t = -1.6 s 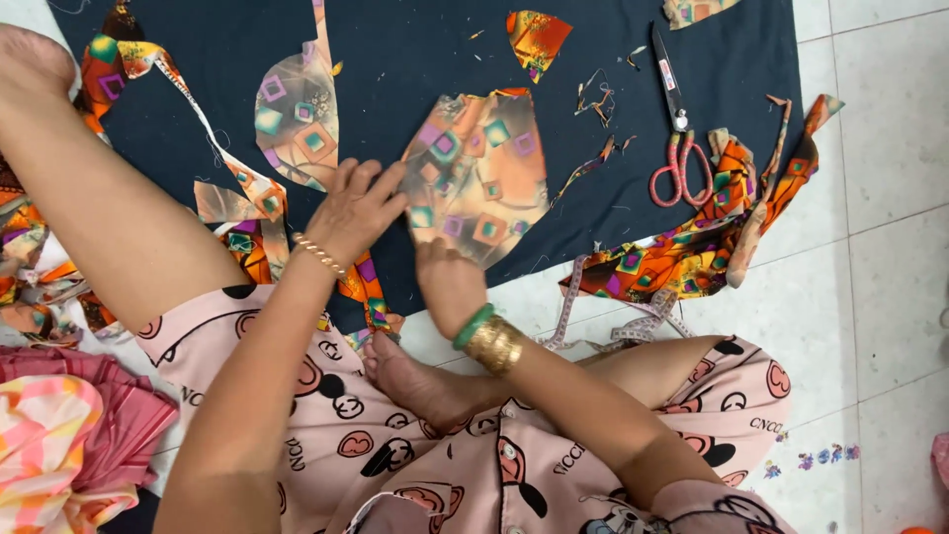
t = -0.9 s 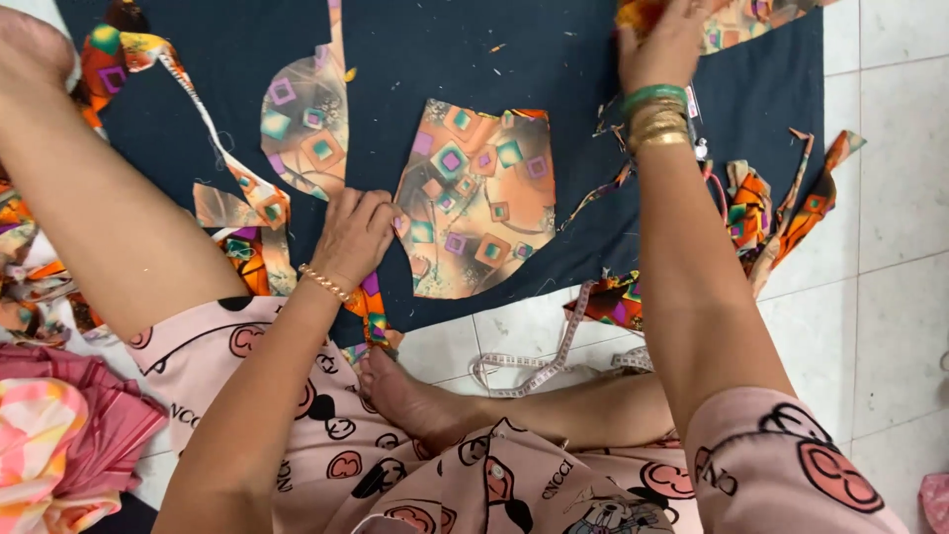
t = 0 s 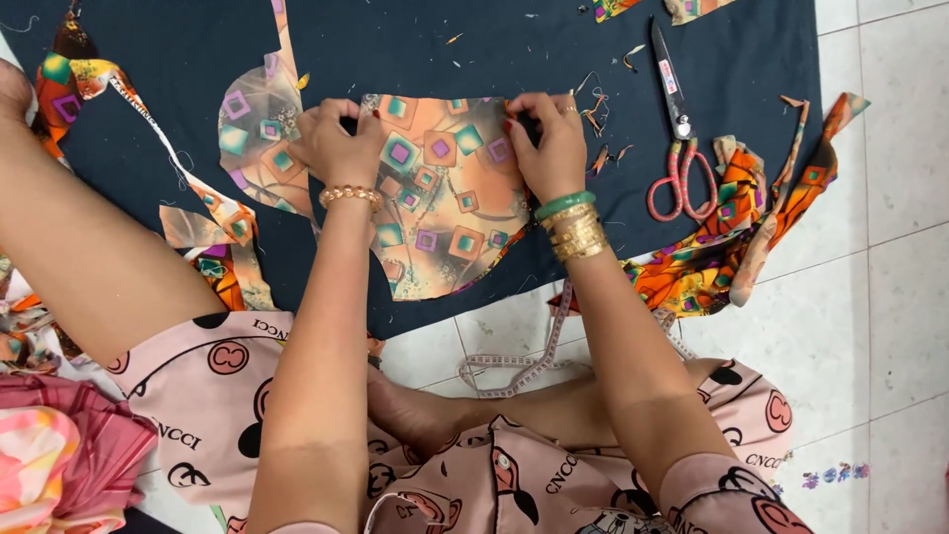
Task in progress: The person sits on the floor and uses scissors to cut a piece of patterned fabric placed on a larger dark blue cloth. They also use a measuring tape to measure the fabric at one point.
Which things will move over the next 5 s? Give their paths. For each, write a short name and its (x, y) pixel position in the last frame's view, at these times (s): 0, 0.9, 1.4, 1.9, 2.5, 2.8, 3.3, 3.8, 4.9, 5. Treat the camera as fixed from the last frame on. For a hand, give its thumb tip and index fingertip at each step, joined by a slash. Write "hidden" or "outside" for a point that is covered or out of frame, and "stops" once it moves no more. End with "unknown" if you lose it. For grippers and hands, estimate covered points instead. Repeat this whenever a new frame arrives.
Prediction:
peach patterned fabric panel (template): (448, 190) (427, 186) (424, 189) (420, 188) (425, 192) (403, 194) (442, 194) (435, 197) (442, 182) (440, 177)
left hand: (366, 113)/(362, 118) (397, 225)/(402, 205) (393, 222)/(387, 193) (392, 224)/(385, 194) (402, 221)/(399, 194) (463, 147)/(478, 131) (480, 110)/(484, 104) (459, 126)/(463, 121) (445, 153)/(462, 139) (442, 169)/(459, 153)
right hand: (514, 128)/(514, 110) (456, 191)/(452, 176) (491, 184)/(487, 178) (493, 159)/(504, 164) (508, 158)/(513, 161) (506, 156)/(512, 160) (512, 152)/(521, 152) (487, 150)/(507, 126) (483, 175)/(478, 154) (488, 186)/(484, 156)

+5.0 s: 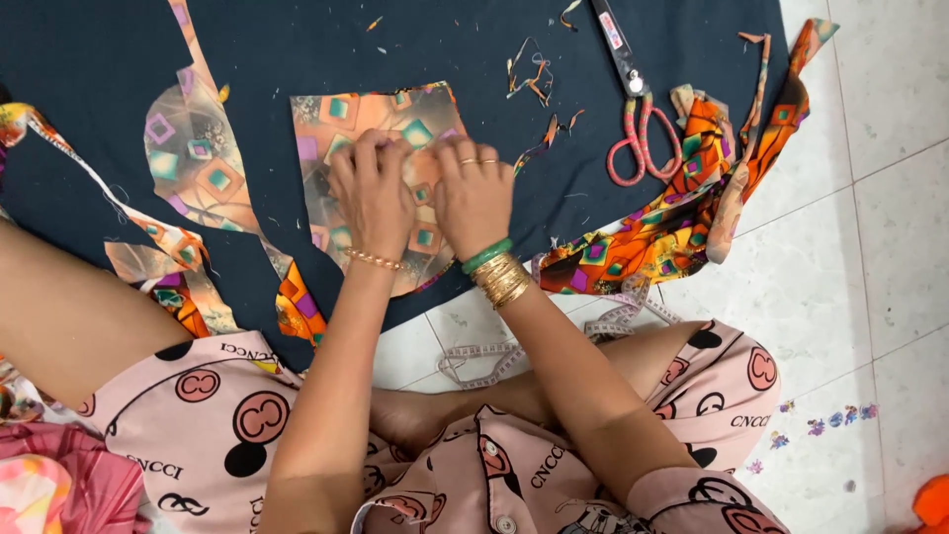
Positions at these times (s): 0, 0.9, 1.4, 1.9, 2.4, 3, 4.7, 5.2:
left hand: (397, 167)/(410, 149) (409, 171)/(407, 133) (416, 173)/(407, 135) (409, 170)/(405, 138) (414, 179)/(405, 142) (414, 180)/(404, 142) (353, 312)/(361, 292) (349, 268)/(345, 270)
right hand: (445, 179)/(436, 149) (471, 105)/(466, 74) (448, 95)/(450, 84) (460, 118)/(463, 108) (450, 109)/(459, 103) (455, 105)/(458, 105) unknown

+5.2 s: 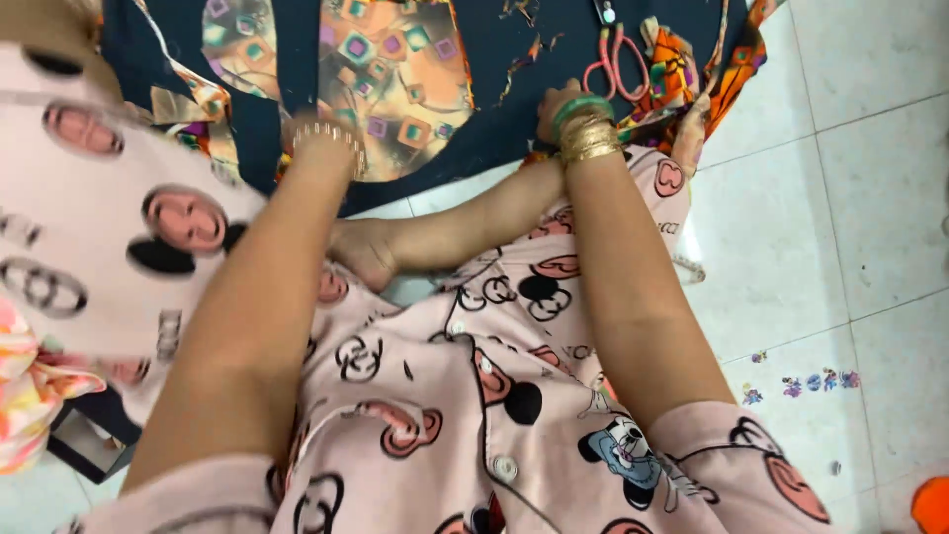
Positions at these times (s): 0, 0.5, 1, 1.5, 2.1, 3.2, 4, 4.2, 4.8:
peach patterned fabric panel (template): hidden (419, 89) outside outside stops
peach patterned fabric panel: hidden hidden (393, 84) (376, 63) (397, 94) (371, 54) stops
bunch of thin fabric trimmings: (522, 22) (522, 22) (522, 22) (522, 22) (522, 22) (522, 22) (562, 6) (566, 1) outside
left hand: (341, 147)/(338, 153) (348, 49)/(345, 51) outside (364, 57)/(374, 24) (345, 50)/(335, 33) outside (262, 78)/(252, 10) (263, 74)/(256, 8) (268, 65)/outside
right hand: (549, 121)/(556, 116) (537, 91)/(544, 90) (524, 78)/(525, 71) (401, 116)/(386, 78) (432, 20)/(434, 18) outside outside outside outside

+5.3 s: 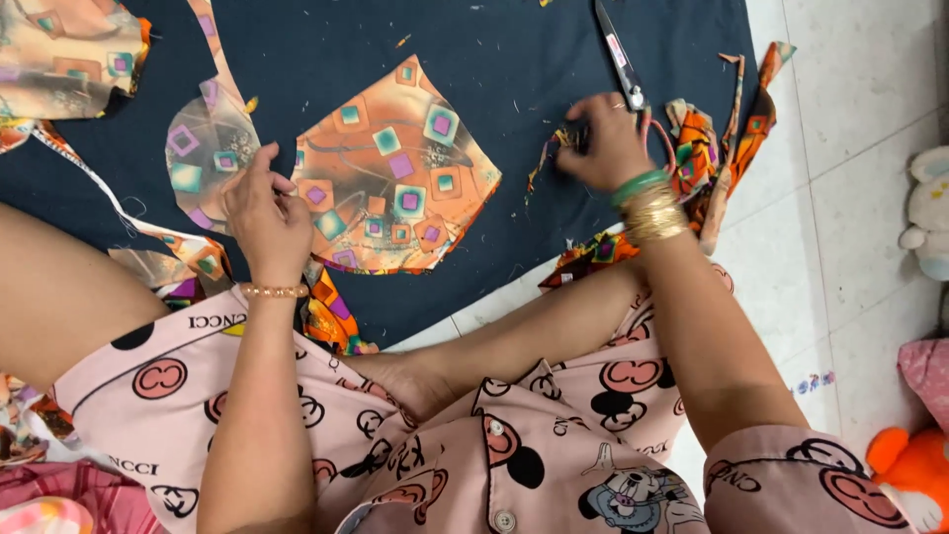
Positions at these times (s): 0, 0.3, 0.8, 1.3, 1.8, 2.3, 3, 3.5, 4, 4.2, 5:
peach patterned fabric panel: (396, 175) (396, 175) (396, 175) (396, 175) (396, 175) (363, 174) (368, 179) (395, 176) (373, 138) (368, 116) (394, 124)
bunch of thin fabric trimmings: (566, 141) (548, 180) (585, 150) (296, 132) hidden hidden hidden hidden hidden hidden hidden
left hand: (282, 200)/(276, 147) (284, 206)/(277, 152) (295, 210)/(281, 159) (291, 208)/(279, 167) (296, 206)/(300, 172) (388, 283)/(395, 255) (377, 281)/(404, 254) (289, 151)/(301, 125) (300, 84)/(295, 85) (233, 70)/(241, 34) (352, 188)/(360, 178)
right hand: (572, 146)/(574, 133) (552, 179)/(545, 162) (580, 143)/(581, 136) (392, 104)/(388, 66) (532, 143)/(521, 129) (471, 169)/(480, 163) (464, 167)/(479, 158) (456, 90)/(444, 81) (414, 36)/(426, 25) (412, 61)/(400, 40) (519, 175)/(502, 159)

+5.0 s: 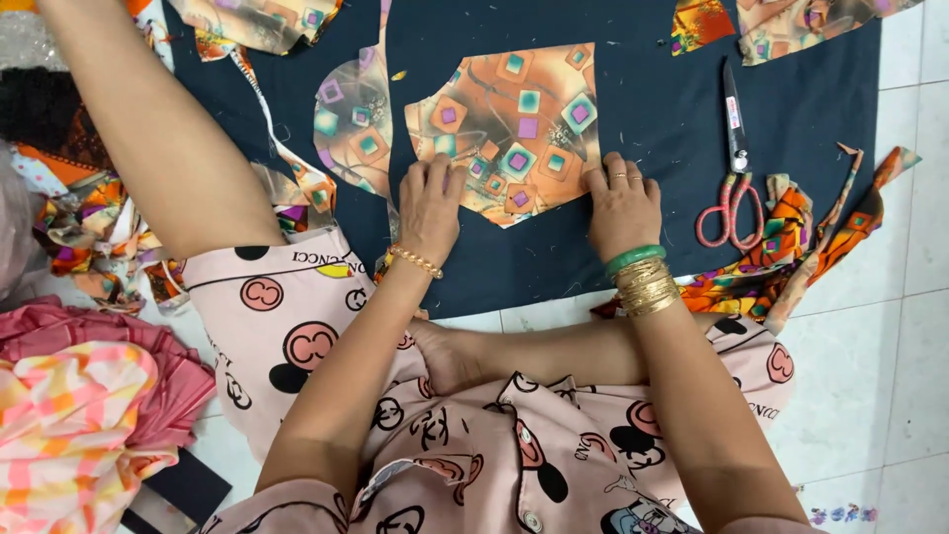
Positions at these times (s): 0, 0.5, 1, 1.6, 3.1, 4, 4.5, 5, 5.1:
peach patterned fabric panel: (512, 131) (496, 123) (487, 121) (485, 137) stops
left hand: (453, 177)/(464, 171) (500, 214)/(507, 193) (477, 184)/(480, 187) (488, 200)/(494, 199) (459, 157)/(451, 140) (467, 136)/(467, 95) (500, 157)/(471, 96) (489, 153)/(465, 102) (489, 155)/(467, 105)
right hand: (606, 209)/(594, 189) (589, 187)/(581, 162) (569, 223)/(562, 222) (603, 219)/(611, 201) (482, 127)/(466, 89) (563, 170)/(595, 162) (573, 172)/(594, 156) (498, 125)/(501, 73) (500, 125)/(502, 75)

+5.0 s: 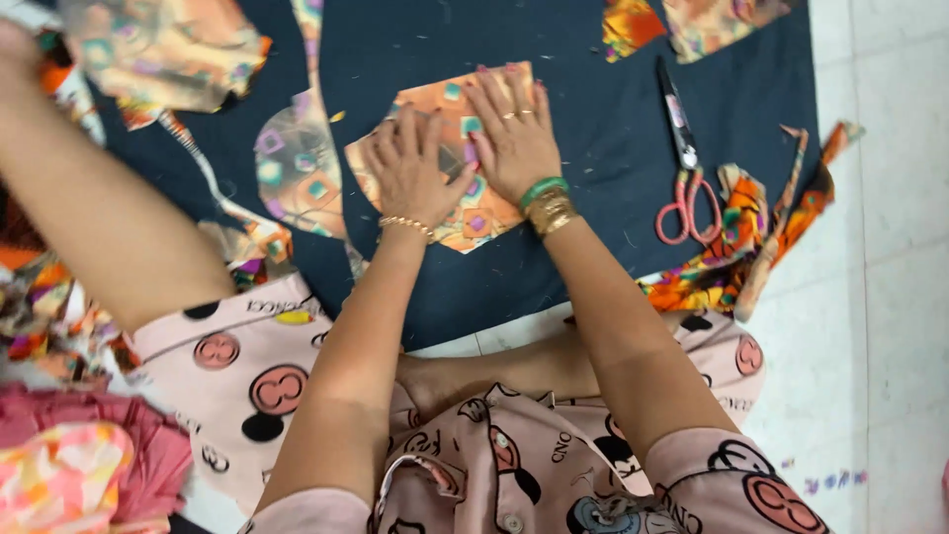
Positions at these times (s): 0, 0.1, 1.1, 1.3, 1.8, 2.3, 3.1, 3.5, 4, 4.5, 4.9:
red-handled scissors: (690, 169) (690, 169) (677, 158) (680, 158) (684, 160) (683, 161) (614, 210) (645, 275) (625, 275) (595, 255) (595, 253)
left hand: (467, 160)/(437, 113) (467, 162)/(439, 116) (457, 224)/(479, 216) (455, 201)/(481, 204) (463, 184)/(490, 176) (482, 216)/(482, 177) (486, 266)/(475, 229) (472, 209)/(471, 179) (470, 207)/(462, 169) stops
right hand: (472, 131)/(469, 80) (474, 131)/(469, 83) (678, 205)/(692, 195) (683, 205)/(696, 195) (682, 208)/(699, 194) (676, 202)/(687, 198) (603, 250)/(627, 254) (641, 308)/(656, 289) (628, 308)/(627, 285) (586, 284)/(592, 293) (589, 279)/(588, 286)

